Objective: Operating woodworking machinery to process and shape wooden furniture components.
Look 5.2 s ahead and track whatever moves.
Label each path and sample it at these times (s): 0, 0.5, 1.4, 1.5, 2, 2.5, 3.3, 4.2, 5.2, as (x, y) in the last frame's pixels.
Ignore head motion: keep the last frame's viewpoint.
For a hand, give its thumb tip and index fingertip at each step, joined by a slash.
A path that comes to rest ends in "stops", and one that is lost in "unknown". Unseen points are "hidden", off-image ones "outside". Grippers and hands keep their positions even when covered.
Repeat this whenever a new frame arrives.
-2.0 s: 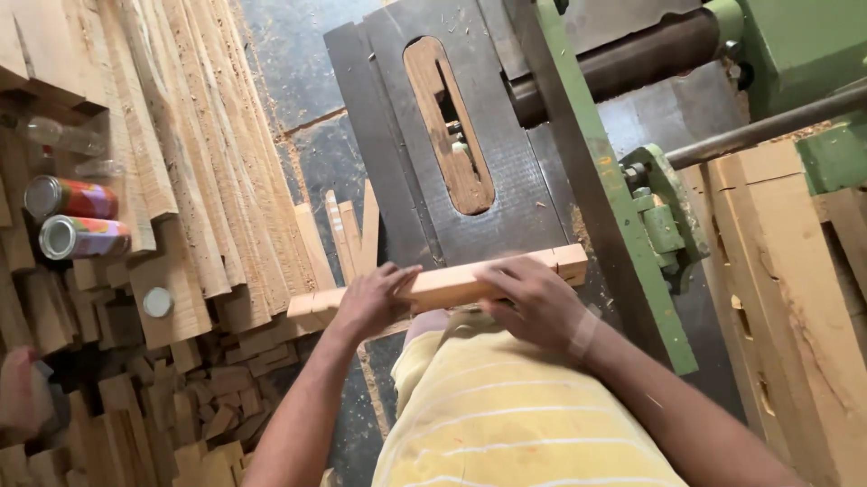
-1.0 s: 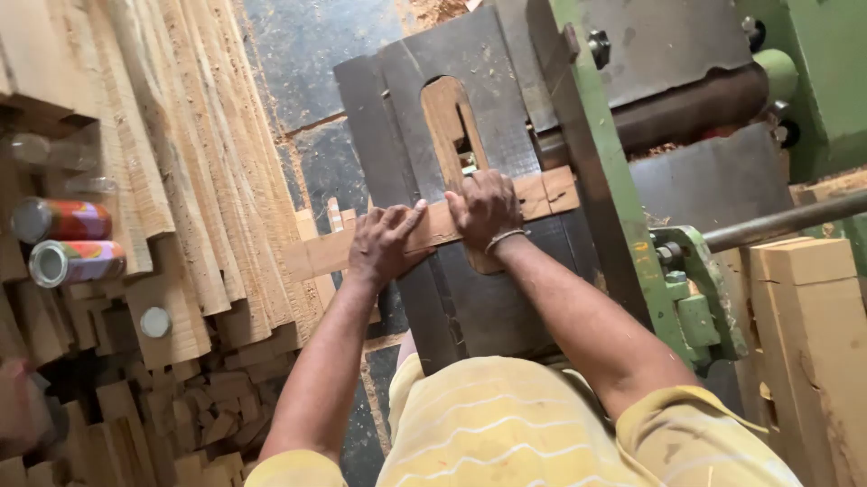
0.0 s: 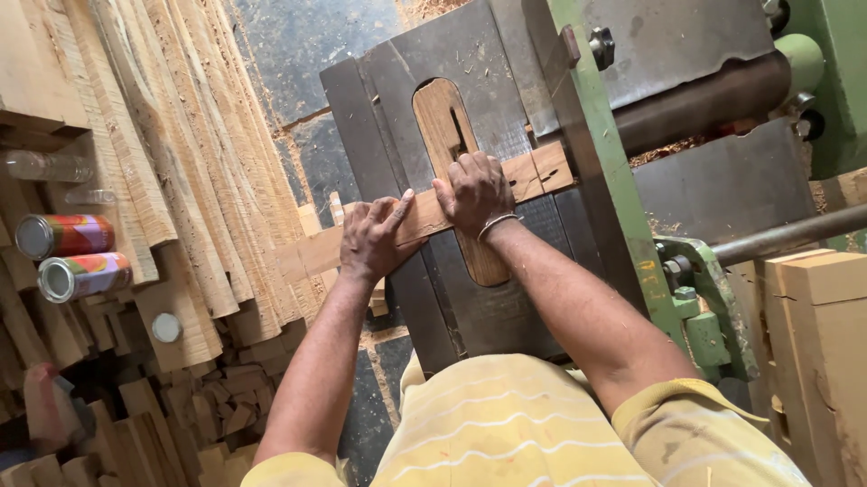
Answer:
wooden rail with dark knots: (424, 214) (423, 209) (421, 202) (420, 200) (419, 200) (413, 209) (449, 230) (433, 174) (444, 214)
left hand: (421, 241)/(410, 194) (420, 238)/(409, 189) (420, 231)/(406, 182) (420, 231)/(406, 182) (420, 229)/(404, 180) (425, 240)/(395, 192) (447, 259)/(434, 210) (435, 207)/(415, 155) (448, 244)/(429, 193)
right hand: (434, 183)/(453, 181) (433, 179)/(451, 174) (431, 170)/(448, 165) (431, 170)/(448, 164) (430, 166)/(446, 161) (416, 174)/(429, 164) (458, 204)/(473, 200) (441, 144)/(459, 139) (453, 185)/(470, 182)

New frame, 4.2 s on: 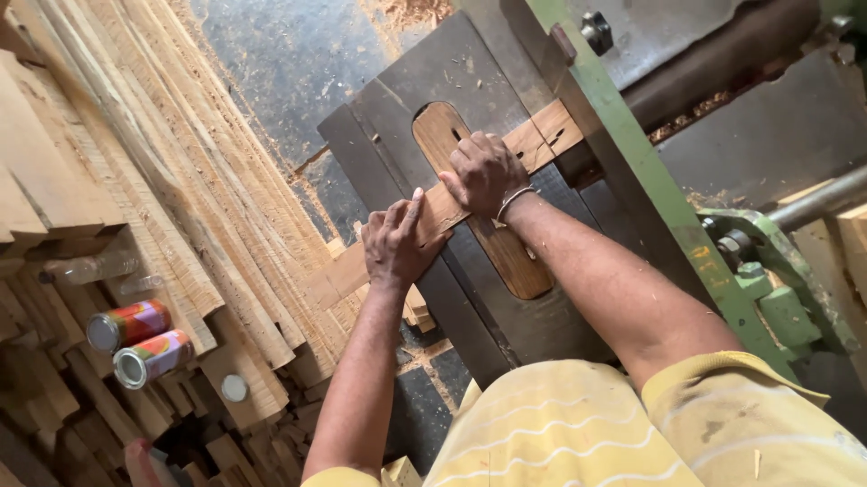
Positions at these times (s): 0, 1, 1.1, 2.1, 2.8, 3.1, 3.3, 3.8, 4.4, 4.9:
wooden rail with dark knots: (440, 207) (457, 245) (453, 236) (444, 266) (466, 275) (460, 260) (458, 251) (452, 236) (447, 227) (436, 227)
left hand: (448, 238)/(419, 192) (467, 273)/(439, 227) (463, 265)/(434, 219) (443, 330)/(414, 287) (478, 300)/(449, 253) (472, 284)/(442, 237) (468, 278)/(440, 230) (460, 265)/(431, 216) (456, 255)/(424, 209) (451, 258)/(410, 216)
right hand: (442, 178)/(460, 170) (461, 215)/(477, 210) (456, 207)/(472, 201) (477, 301)/(471, 250) (482, 248)/(499, 239) (474, 228)/(490, 218) (471, 222)/(488, 213) (465, 206)/(481, 199) (456, 196)/(471, 187) (441, 199)/(454, 188)

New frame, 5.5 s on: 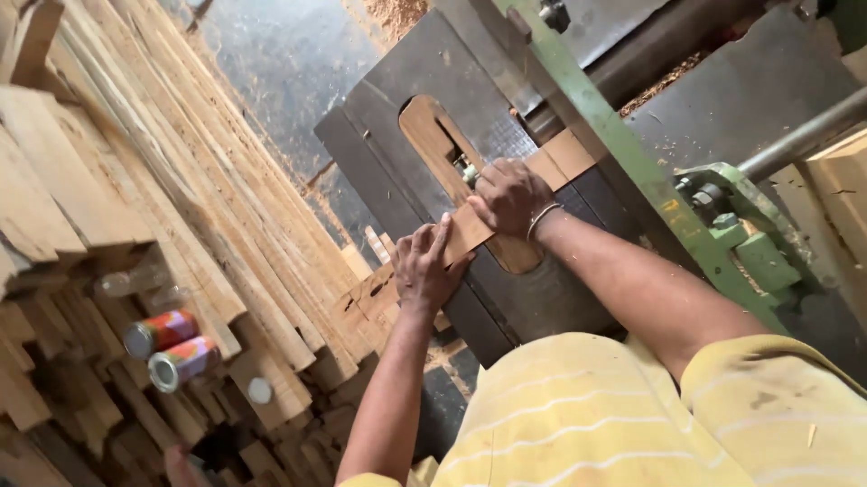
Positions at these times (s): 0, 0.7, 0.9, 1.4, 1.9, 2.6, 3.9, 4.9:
wooden rail with dark knots: (465, 229) (452, 214) (439, 204) (437, 261) (434, 212) (356, 345) outside (418, 478)
left hand: (474, 264)/(449, 223) (457, 241)/(430, 199) (448, 231)/(417, 190) (450, 285)/(416, 248) (444, 241)/(416, 198) (373, 353)/(343, 342) outside/(402, 464) (409, 475)/(433, 468)
right hand: (471, 202)/(485, 193) (452, 183)/(468, 175) (438, 172)/(452, 161) (437, 231)/(450, 222) (439, 180)/(456, 175) (470, 307)/(468, 255) (592, 382)/(566, 381) (597, 327)/(571, 330)

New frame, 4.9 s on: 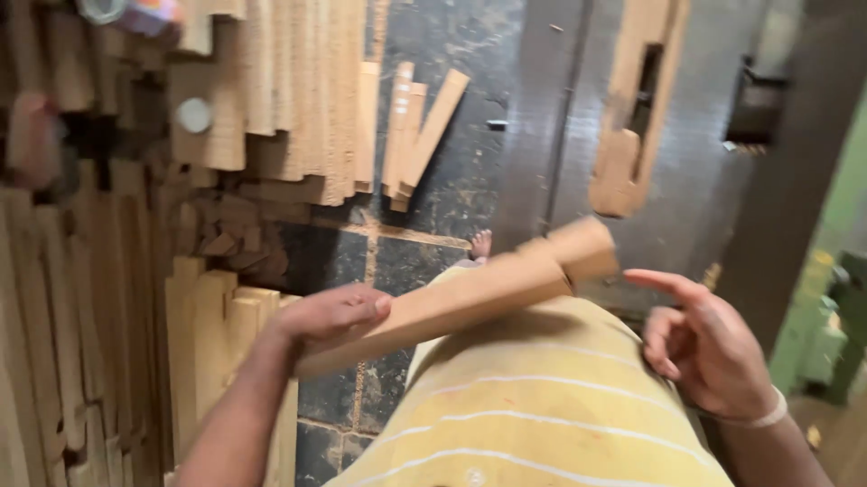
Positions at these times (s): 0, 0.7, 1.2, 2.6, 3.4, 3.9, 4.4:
wooden rail with dark knots: (427, 311) (411, 311) (404, 104) stops
pale wooden rail with scored ends: hidden hidden hidden (651, 316) (572, 203) (601, 157) (612, 121)
left hand: (387, 308)/(399, 318) (407, 302)/(409, 307) (361, 253)/(355, 244) (407, 188)/(442, 142) (444, 189)/(424, 159) (612, 197)/(629, 129) (622, 162)/(634, 94)
right hand: (697, 297)/(644, 287) (764, 274)/(724, 269) (752, 298)/(735, 283) (625, 354)/(682, 279) (625, 200)/(645, 187) (654, 151)/(669, 140) (658, 105)/(671, 105)

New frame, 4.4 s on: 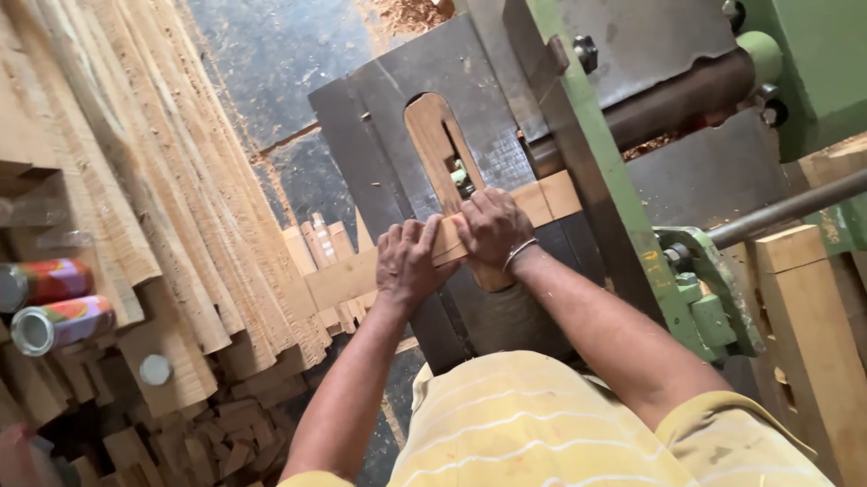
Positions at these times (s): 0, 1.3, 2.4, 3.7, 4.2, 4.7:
pale wooden rail with scored ends: (433, 243) (425, 214) (441, 266) (439, 187) (420, 223) (454, 230)
left hand: (462, 263)/(437, 216) (448, 235)/(421, 188) (460, 283)/(433, 236) (453, 215)/(429, 165) (444, 239)/(410, 197) (468, 256)/(450, 202)
right hand: (455, 219)/(466, 211) (443, 186)/(452, 180) (458, 238)/(466, 232) (451, 165)/(462, 159) (435, 195)/(441, 190) (472, 205)/(482, 202)

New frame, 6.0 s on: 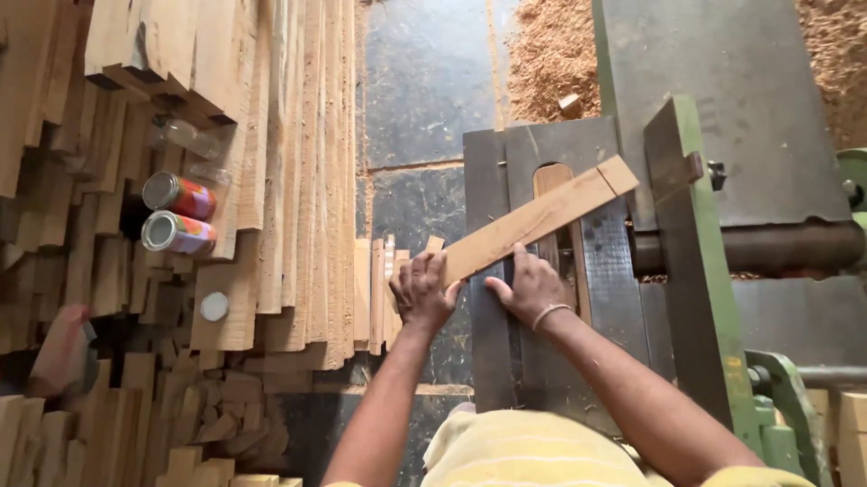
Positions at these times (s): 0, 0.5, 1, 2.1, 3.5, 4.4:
pale wooden rail with scored ends: (515, 231) (508, 275) (513, 311) (516, 260) (513, 294) (518, 245)
left hand: (459, 289)/(441, 255) (521, 362)/(512, 329) (505, 340)/(498, 289) (520, 288)/(496, 240) (519, 320)/(503, 271) (524, 272)/(507, 225)
right hand: (490, 284)/(524, 247) (524, 303)/(522, 266) (532, 303)/(552, 292) (535, 250)/(554, 245) (530, 291)/(547, 278) (537, 233)/(555, 224)

